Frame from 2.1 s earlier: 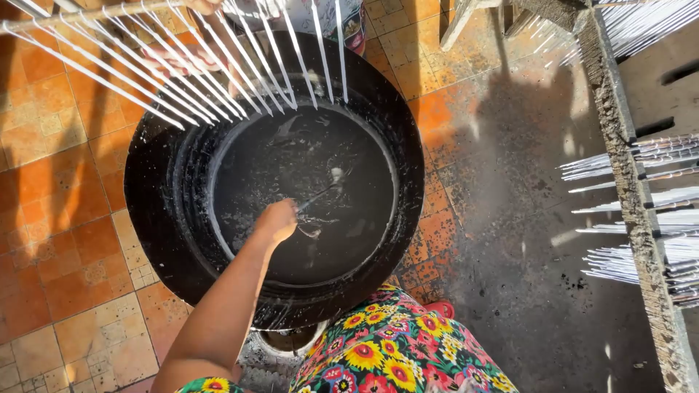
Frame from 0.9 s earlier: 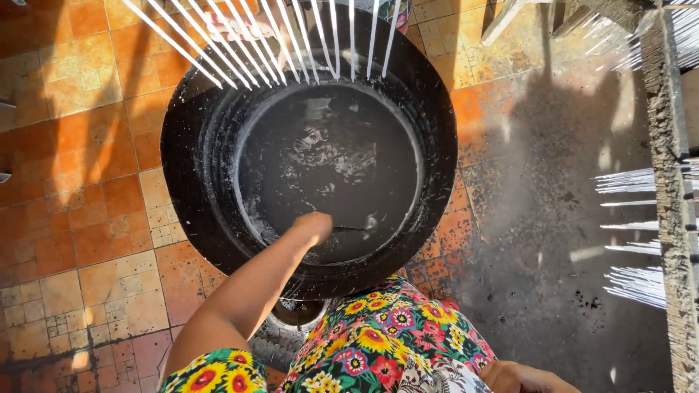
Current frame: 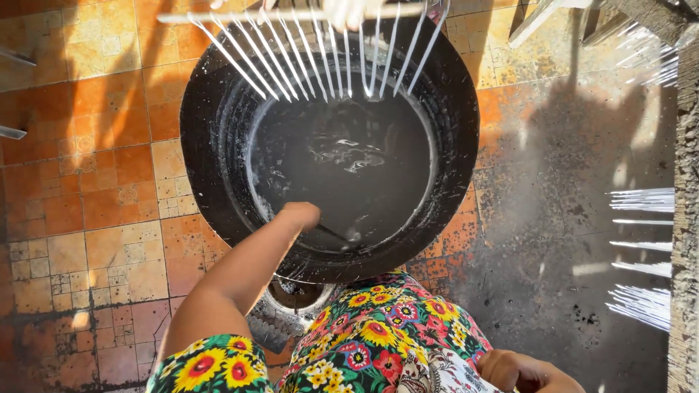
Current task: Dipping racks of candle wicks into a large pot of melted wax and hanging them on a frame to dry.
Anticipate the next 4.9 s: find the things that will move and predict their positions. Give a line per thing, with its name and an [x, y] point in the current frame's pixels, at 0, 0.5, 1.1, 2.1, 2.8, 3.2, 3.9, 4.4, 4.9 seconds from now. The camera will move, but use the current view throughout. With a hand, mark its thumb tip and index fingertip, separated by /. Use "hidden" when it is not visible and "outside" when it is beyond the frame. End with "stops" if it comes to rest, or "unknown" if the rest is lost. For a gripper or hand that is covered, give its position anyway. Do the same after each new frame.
wax-coated metal spoon: [332, 233] [253, 205] [228, 208] [221, 200] outside outside outside outside outside
rod with hanging candle wicks: [649, 269] [649, 269] [649, 269] [649, 269] [649, 269] [649, 269] outside outside outside
left hand: [301, 223]/[308, 228] [216, 209]/[224, 208] [178, 230]/[197, 235] [199, 249]/[197, 224] outside outside [678, 286]/[672, 270] [676, 291]/[669, 276] outside
right hand: outside outside/[504, 390] outside outside outside outside outside outside unknown

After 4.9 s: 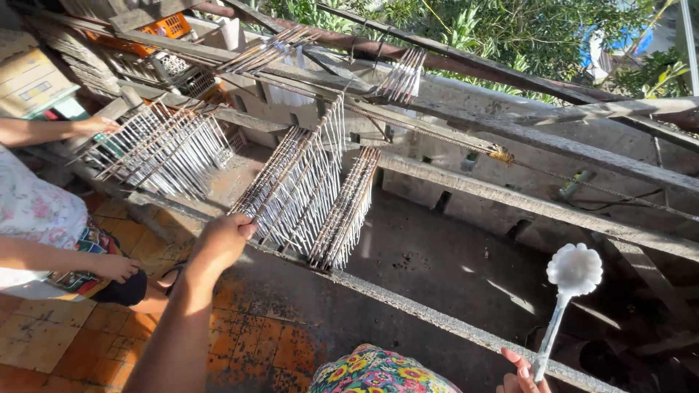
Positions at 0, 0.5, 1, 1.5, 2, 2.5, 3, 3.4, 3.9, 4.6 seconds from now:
wax-coated metal spoon: [516, 287] [481, 276] [282, 266] [109, 296] outside outside [25, 212] [64, 190] [108, 184] [150, 174]
rod with hanging candle wicks: [297, 162] [201, 274] outside outside outside outside outside outside outside outside
left hand: [254, 222]/[250, 225] outside outside outside outside outside outside outside outside outside

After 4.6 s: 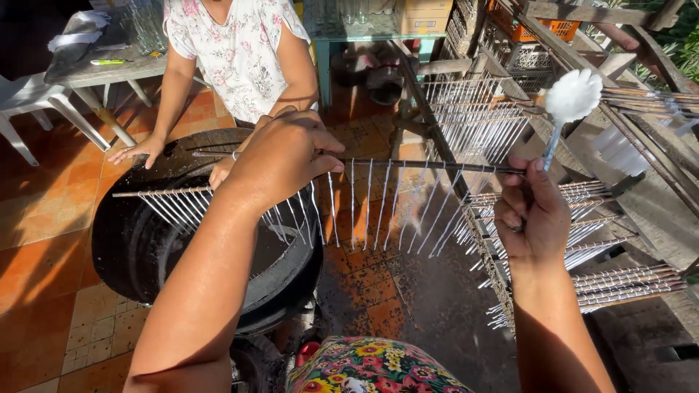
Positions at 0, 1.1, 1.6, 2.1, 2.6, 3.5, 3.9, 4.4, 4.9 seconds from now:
wax-coated metal spoon: [557, 131] [552, 132] [546, 132] [517, 136] [500, 134] [466, 152] [424, 221] [403, 211] [398, 210]
rod with hanging candle wicks: [366, 164] [344, 164] [336, 166] [302, 174] [287, 175] [245, 150] [156, 169] [158, 200] [181, 216]
left hand: [338, 161]/[341, 159] [377, 164]/[376, 163] [388, 167]/[386, 167] [449, 171]/[440, 167] [434, 161]/[432, 151] [207, 173]/[195, 171] [138, 182]/[122, 186] [143, 216]/[130, 211] [170, 228]/[160, 225]
right hand: [539, 163]/[513, 160] [532, 162]/[505, 161] [523, 163]/[496, 160] [492, 163]/[467, 161] [480, 162]/[455, 160] [465, 195]/[449, 183] [405, 265]/[401, 247] [381, 243]/[370, 255] [369, 247]/[362, 259]

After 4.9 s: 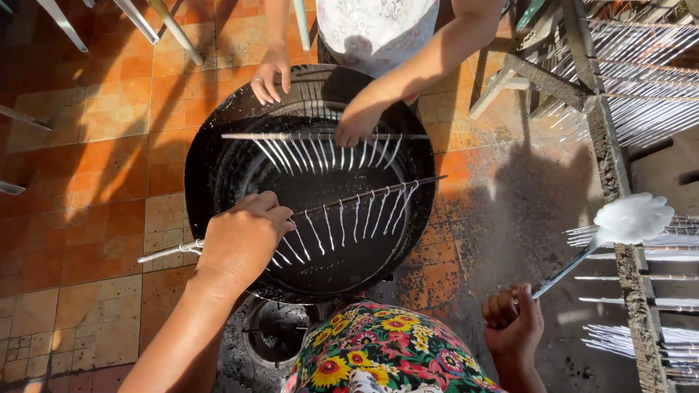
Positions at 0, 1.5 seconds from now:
wax-coated metal spoon: [584, 254] [593, 386]
rod with hanging candle wicks: [304, 213] [329, 211]
left hand: [291, 227]/[280, 223] [322, 218]/[318, 218]
right hand: [524, 286]/[512, 299] [546, 373]/[531, 392]

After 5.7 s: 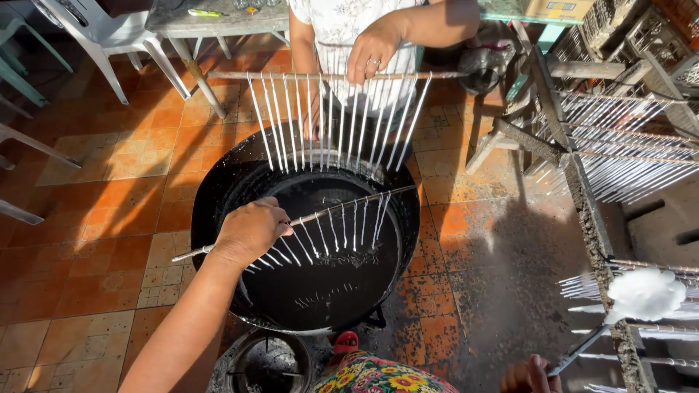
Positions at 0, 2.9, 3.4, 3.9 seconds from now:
wax-coated metal spoon: [598, 333] [566, 323] [570, 324] [575, 337]
rod with hanging candle wicks: [304, 219] [272, 194] [260, 133] [285, 215]
left hand: [291, 226]/[286, 227] [278, 190]/[266, 198] [252, 140]/[242, 145] [293, 217]/[291, 216]
right hand: [535, 356]/[536, 381] [504, 360]/[508, 375] [509, 361]/[509, 371] [515, 373]/[510, 381]

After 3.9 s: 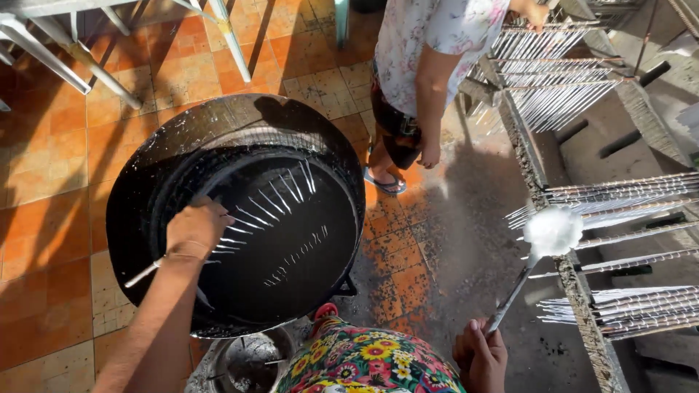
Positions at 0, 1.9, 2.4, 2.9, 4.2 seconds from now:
wax-coated metal spoon: [522, 277] [556, 343] [580, 260] [625, 109] [333, 28]
rod with hanging candle wicks: [222, 218] [272, 228] [209, 213] [190, 209] [143, 226]
left hand: [231, 219]/[229, 217] [266, 238]/[258, 242] [218, 209]/[204, 210] [182, 217]/[174, 217] [152, 230]/[141, 231]
right hand: [475, 322]/[472, 330] [486, 368]/outside unknown

